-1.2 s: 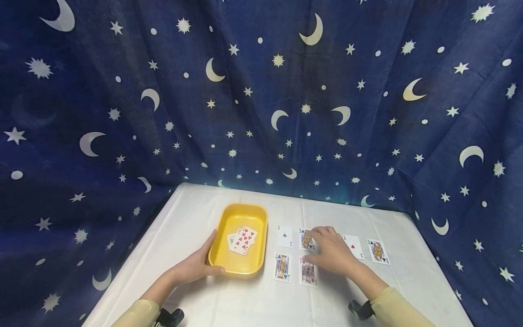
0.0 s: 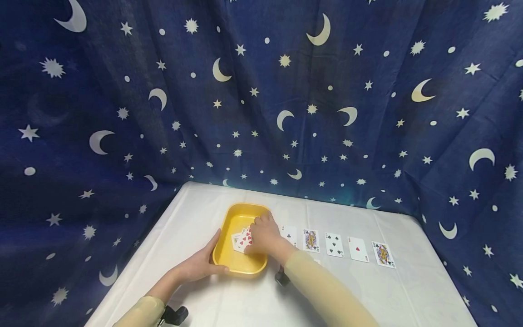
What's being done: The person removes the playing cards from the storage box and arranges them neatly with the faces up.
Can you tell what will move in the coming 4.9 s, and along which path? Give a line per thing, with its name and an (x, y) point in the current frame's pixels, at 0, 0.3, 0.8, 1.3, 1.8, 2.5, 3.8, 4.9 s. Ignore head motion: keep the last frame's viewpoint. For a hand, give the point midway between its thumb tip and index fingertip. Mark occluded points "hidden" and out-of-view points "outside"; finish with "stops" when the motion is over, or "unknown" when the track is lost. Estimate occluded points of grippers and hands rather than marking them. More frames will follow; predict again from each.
nine of hearts card: (245, 240) (245, 239) (246, 239) (245, 239) (246, 233) (272, 223) (337, 270) (339, 277)
right hand: (251, 243) (250, 244) (250, 245) (249, 244) (248, 235) (271, 224) (338, 271) (341, 281)

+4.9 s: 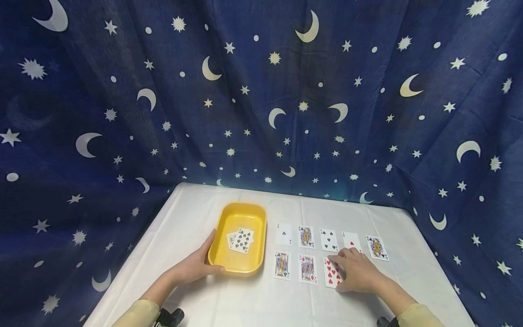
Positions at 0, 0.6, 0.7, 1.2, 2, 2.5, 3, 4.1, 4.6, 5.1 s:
right hand: (336, 276) (337, 275) (337, 275) (326, 259) (260, 237) (246, 240) (243, 244) stops

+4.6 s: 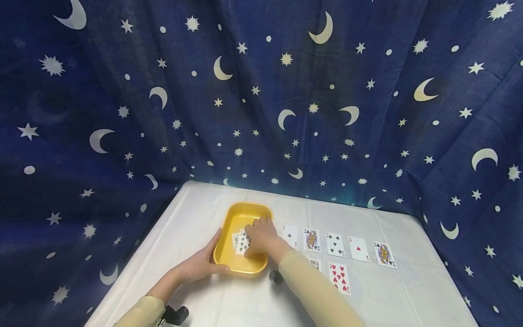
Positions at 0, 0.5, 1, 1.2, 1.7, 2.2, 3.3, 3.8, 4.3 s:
ten of spades card: (244, 243) (244, 244) (245, 243) (250, 237) (279, 231) (317, 242) (367, 278) stops
right hand: (246, 245) (247, 247) (249, 246) (252, 240) (279, 234) (319, 244) (370, 282) (370, 287) (370, 287)

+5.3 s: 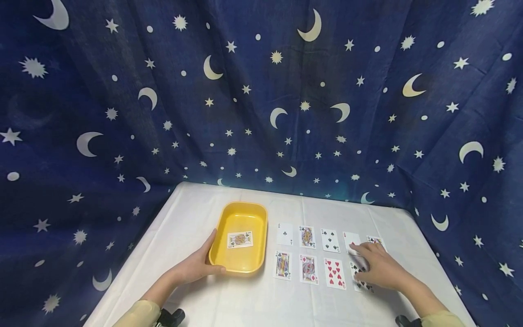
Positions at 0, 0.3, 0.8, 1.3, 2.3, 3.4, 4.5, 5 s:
right hand: (354, 264) (327, 245) (276, 232) (244, 238) (236, 256) (238, 253) (241, 251) (240, 250)

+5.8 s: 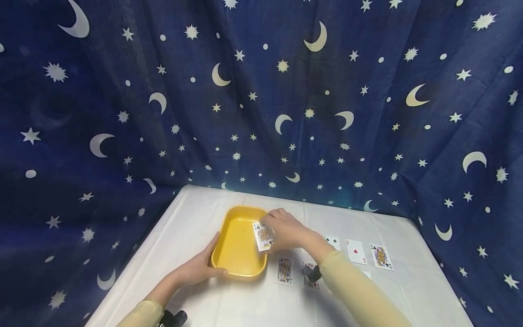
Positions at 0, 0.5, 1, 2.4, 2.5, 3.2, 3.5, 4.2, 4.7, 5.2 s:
black queen card: (264, 235) (307, 237) (345, 250) (383, 267) (385, 269) (397, 282) (396, 286) (392, 289) stops
right hand: (266, 238) (310, 241) (347, 252) (387, 269) (389, 271) (402, 286) (401, 291) (397, 295) stops

